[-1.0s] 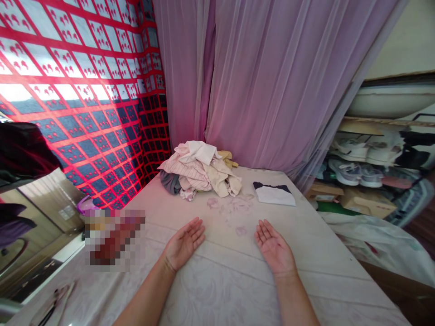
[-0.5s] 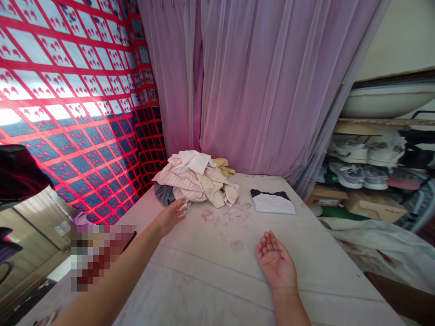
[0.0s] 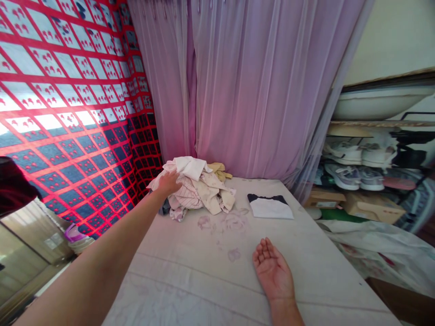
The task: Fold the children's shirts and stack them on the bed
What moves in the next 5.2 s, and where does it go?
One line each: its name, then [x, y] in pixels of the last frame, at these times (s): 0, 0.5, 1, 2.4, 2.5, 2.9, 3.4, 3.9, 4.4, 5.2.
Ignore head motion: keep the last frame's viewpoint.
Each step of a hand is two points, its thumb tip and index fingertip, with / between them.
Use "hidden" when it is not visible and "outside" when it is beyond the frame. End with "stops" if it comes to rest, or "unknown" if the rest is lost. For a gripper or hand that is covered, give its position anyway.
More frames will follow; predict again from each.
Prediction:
white sleeveless child's shirt: [189, 167] [188, 171] [207, 236] [231, 254] [231, 255] [225, 254] [208, 260] [209, 251] [211, 252] [204, 248]
left hand: [182, 183]/[181, 174] [192, 198]/[192, 188] [194, 260]/[194, 260] [191, 232]/[193, 230] [190, 233]/[192, 226] [180, 237]/[181, 233] [174, 241]/[180, 229] [185, 209]/[185, 207] [186, 263]/[189, 261] [178, 287]/[180, 282]
right hand: [269, 248]/[267, 240] [270, 247]/[267, 240] [270, 247]/[267, 240] [275, 246]/[275, 239] [275, 246]/[274, 240] [258, 248]/[258, 242] [260, 248]/[258, 241] [268, 246]/[266, 236] [277, 246]/[273, 239] [248, 301]/[239, 283]

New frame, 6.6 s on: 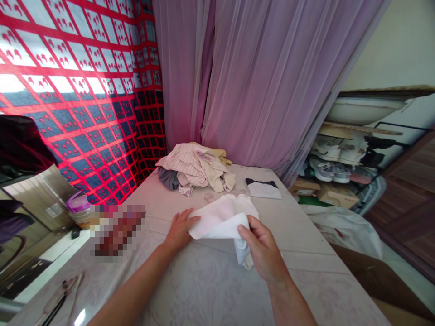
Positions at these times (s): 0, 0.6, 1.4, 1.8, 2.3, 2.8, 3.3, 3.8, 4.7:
white sleeveless child's shirt: [223, 218] [242, 164] [218, 230] [216, 234] [215, 234] [214, 235] [214, 237] [218, 238] [219, 237]
left hand: [194, 233]/[199, 221] [192, 129]/[195, 127] [174, 251]/[175, 257] [172, 242]/[176, 243] [193, 204]/[195, 196] [192, 196]/[193, 193] [217, 208]/[218, 202] [230, 201]/[229, 199] [236, 197]/[236, 197]
right hand: [238, 225]/[236, 230] [299, 132]/[295, 136] [271, 259]/[271, 265] [265, 254]/[261, 255] [256, 226]/[253, 226] [253, 227]/[250, 227] [254, 225]/[251, 228] stops

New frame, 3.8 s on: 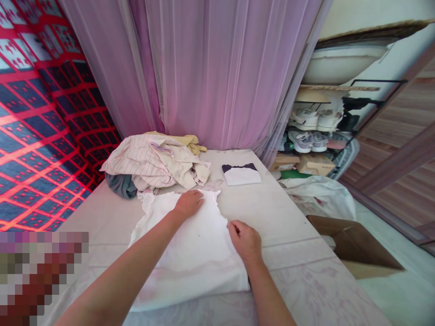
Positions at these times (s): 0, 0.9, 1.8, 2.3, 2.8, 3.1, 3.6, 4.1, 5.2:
left hand: [203, 199]/[203, 196] [210, 193]/[211, 192] [212, 186]/[215, 187] [208, 200]/[211, 195] [208, 205]/[211, 196] [207, 208]/[205, 196] [208, 209]/[207, 196] [209, 209]/[207, 196] [216, 192]/[214, 188]

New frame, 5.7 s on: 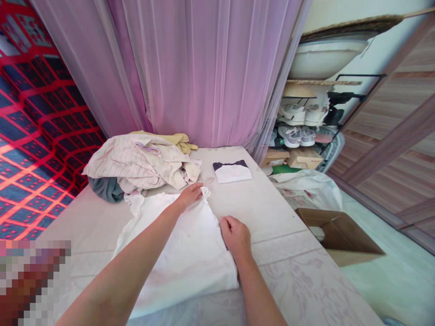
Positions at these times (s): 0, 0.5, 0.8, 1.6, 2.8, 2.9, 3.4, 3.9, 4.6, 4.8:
white sleeveless child's shirt: [179, 251] [177, 251] [178, 251] [178, 250] [173, 248] [173, 245] [173, 243] [167, 252] [170, 253] [170, 253]
left hand: [201, 191]/[204, 186] [190, 209]/[191, 198] [190, 209]/[191, 200] [190, 190]/[192, 190] [190, 235]/[195, 224] [181, 249]/[186, 238] [130, 302]/[134, 283] [101, 319]/[110, 299] [111, 250]/[115, 240] [130, 215]/[126, 210]
right hand: [223, 218]/[222, 227] [223, 219]/[221, 228] [223, 219]/[221, 227] [223, 218]/[221, 227] [224, 219]/[222, 227] [224, 219]/[222, 228] [224, 251]/[228, 253] [231, 284]/[230, 278] [229, 245]/[226, 240] [215, 208]/[214, 200]

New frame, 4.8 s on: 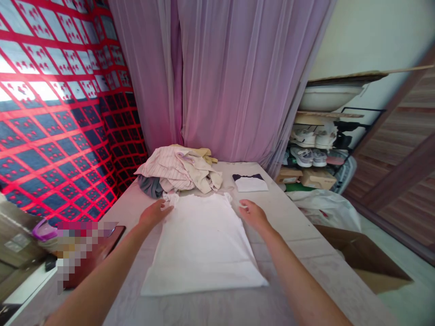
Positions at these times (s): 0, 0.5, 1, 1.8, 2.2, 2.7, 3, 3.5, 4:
left hand: [172, 206]/[166, 203] [175, 196]/[174, 196] [177, 198]/[177, 192] [190, 213]/[189, 204] [213, 257]/[216, 250] [252, 280]/[254, 269] [237, 269]/[240, 256] [230, 265]/[232, 264] [216, 252]/[210, 232]
right hand: [240, 208]/[238, 203] [228, 198]/[227, 197] [228, 194]/[227, 188] [242, 218]/[239, 222] [253, 239]/[247, 238] [255, 237]/[249, 237] [256, 237]/[249, 232] [254, 237]/[248, 231] [251, 236]/[246, 232]

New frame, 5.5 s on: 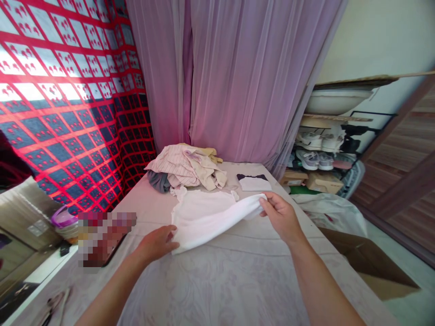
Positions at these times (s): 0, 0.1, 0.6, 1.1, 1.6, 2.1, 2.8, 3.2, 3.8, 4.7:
white sleeveless child's shirt: [207, 216] [207, 217] [215, 211] [229, 210] [244, 208] [244, 188] [218, 224] [214, 219] [214, 224] [212, 234]
left hand: [174, 242]/[175, 231] [176, 242]/[175, 236] [194, 232]/[198, 228] [200, 225]/[195, 202] [184, 180]/[186, 173] [147, 144]/[155, 143] [178, 198]/[176, 195] [168, 232]/[165, 222] [154, 243]/[159, 245] [195, 195]/[194, 194]
right hand: [259, 199]/[256, 197] [259, 201]/[256, 199] [201, 232]/[197, 226] [240, 196]/[236, 193] [294, 184]/[289, 182] [336, 155]/[336, 148] [249, 195]/[248, 191] [254, 253]/[251, 250] [265, 260]/[261, 267] [243, 193]/[239, 192]

